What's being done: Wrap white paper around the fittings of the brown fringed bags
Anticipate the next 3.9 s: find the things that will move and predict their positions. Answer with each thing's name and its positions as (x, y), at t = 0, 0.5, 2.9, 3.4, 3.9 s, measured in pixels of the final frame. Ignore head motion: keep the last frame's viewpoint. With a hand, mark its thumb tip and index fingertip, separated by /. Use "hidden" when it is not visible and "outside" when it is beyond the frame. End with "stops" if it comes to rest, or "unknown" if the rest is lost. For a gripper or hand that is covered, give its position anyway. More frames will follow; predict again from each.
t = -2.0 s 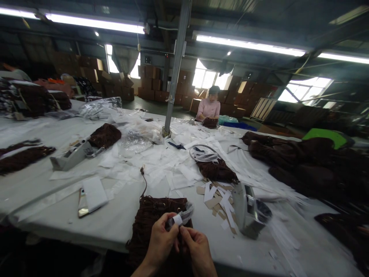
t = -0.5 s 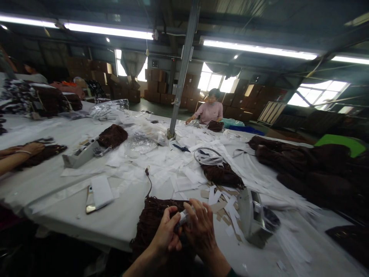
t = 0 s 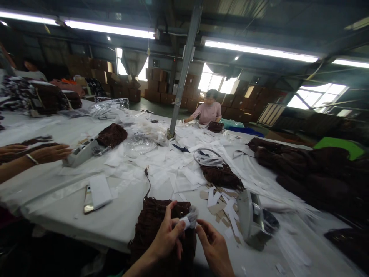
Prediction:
brown fringed bag: (155, 228) (155, 228) (160, 229) (171, 233) (172, 224)
coiled strap wrapped in white paper: (189, 220) (190, 216) (212, 236) stops
right hand: (195, 225)/(192, 221) (186, 219)/(181, 220) (190, 225)/(182, 226) (199, 224)/(201, 226) (198, 227)/(199, 231)

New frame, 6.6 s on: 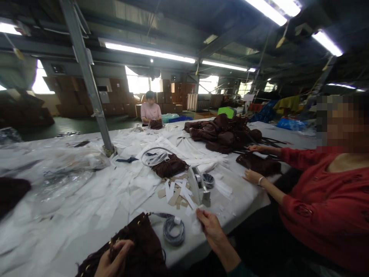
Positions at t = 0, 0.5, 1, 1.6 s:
brown fringed bag: (130, 254) outside outside outside
white paper sleeve: (198, 220) (137, 237) (138, 253) (140, 236)
left hand: (131, 241)/(134, 245) (132, 244)/(130, 255) (133, 249)/(131, 260) (77, 225)/(79, 217)
right hand: (196, 210)/(195, 216) (134, 239)/(133, 242) (136, 237)/(143, 253) (136, 242)/(136, 244)

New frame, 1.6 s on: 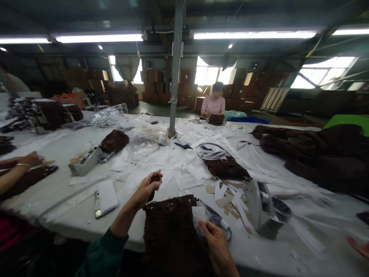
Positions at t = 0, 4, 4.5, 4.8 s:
white paper sleeve: (199, 219) (189, 212) stops
left hand: (161, 181)/(161, 176) (181, 218)/(182, 220) (182, 219)/(181, 218) (181, 217)/(178, 221)
right hand: (197, 221)/(194, 222) (193, 209)/(189, 213) unknown

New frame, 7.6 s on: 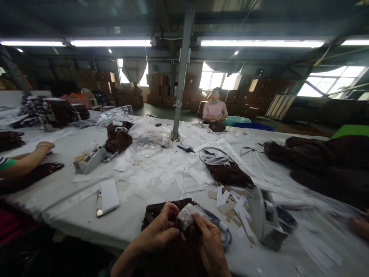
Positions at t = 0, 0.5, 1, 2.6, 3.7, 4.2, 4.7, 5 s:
brown fringed bag: (173, 242) (164, 240) (160, 229) (160, 229) (162, 230) (164, 228) (162, 233) (158, 235)
white paper sleeve: (187, 216) (175, 211) (173, 199) (175, 200) (175, 205) (174, 202) (162, 196) (160, 193)
left hand: (181, 231)/(179, 215) (172, 225)/(174, 195) (162, 209)/(162, 217) (166, 201)/(169, 201) (167, 217)/(166, 213) (165, 205)/(169, 209) (166, 207)/(169, 207) (165, 203)/(168, 204)
right hand: (194, 214)/(190, 220) (176, 211)/(171, 215) (175, 199)/(172, 208) (181, 192)/(176, 200) (185, 187)/(180, 185) (180, 187)/(176, 188) (175, 192)/(174, 187) (167, 211)/(169, 199)

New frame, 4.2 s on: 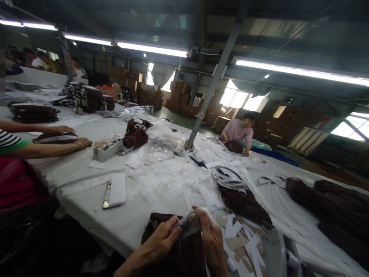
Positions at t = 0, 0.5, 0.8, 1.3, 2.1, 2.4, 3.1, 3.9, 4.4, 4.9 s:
brown fringed bag: (176, 251) (172, 256) (168, 257) (165, 253) (163, 248) (164, 247) (163, 243) (172, 244) (177, 241) (171, 245)
white paper sleeve: (190, 223) (177, 212) (175, 208) (171, 204) (174, 214) (179, 209) (174, 210) (170, 210) (169, 209) (173, 222)
left hand: (182, 225)/(182, 230) (180, 227)/(181, 226) (180, 222)/(182, 222) (174, 221)/(176, 221) (166, 222)/(169, 226) (169, 216)/(172, 218) (161, 222)/(162, 211) (160, 224)/(162, 218) (158, 215)/(157, 225) (163, 226)/(166, 233)
right hand: (202, 210)/(193, 206) (194, 212)/(190, 204) (180, 230)/(183, 217) (178, 227)/(174, 215) (176, 216)/(174, 215) (176, 217)/(174, 216) (176, 212)/(174, 214) (169, 220)/(166, 221) (161, 226)/(156, 232) (181, 206)/(179, 208)

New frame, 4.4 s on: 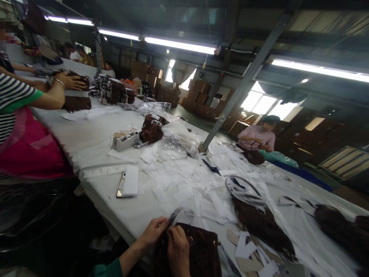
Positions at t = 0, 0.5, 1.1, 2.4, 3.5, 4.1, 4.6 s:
brown fringed bag: (187, 252) (181, 254) (195, 258) (192, 271) (185, 267) (183, 263) (190, 266)
white paper sleeve: (180, 215) (185, 231) (201, 234) (208, 240) (193, 223) (185, 228) (185, 227)
left hand: (169, 219)/(167, 228) (174, 232)/(176, 239) (175, 232)/(175, 238) (213, 245)/(208, 252) unknown
right hand: (172, 231)/(166, 236) (195, 216)/(191, 216) (228, 227)/(222, 221) (217, 254)/(210, 234) (192, 241)/(186, 229) (190, 234)/(185, 229) (189, 232)/(183, 240)

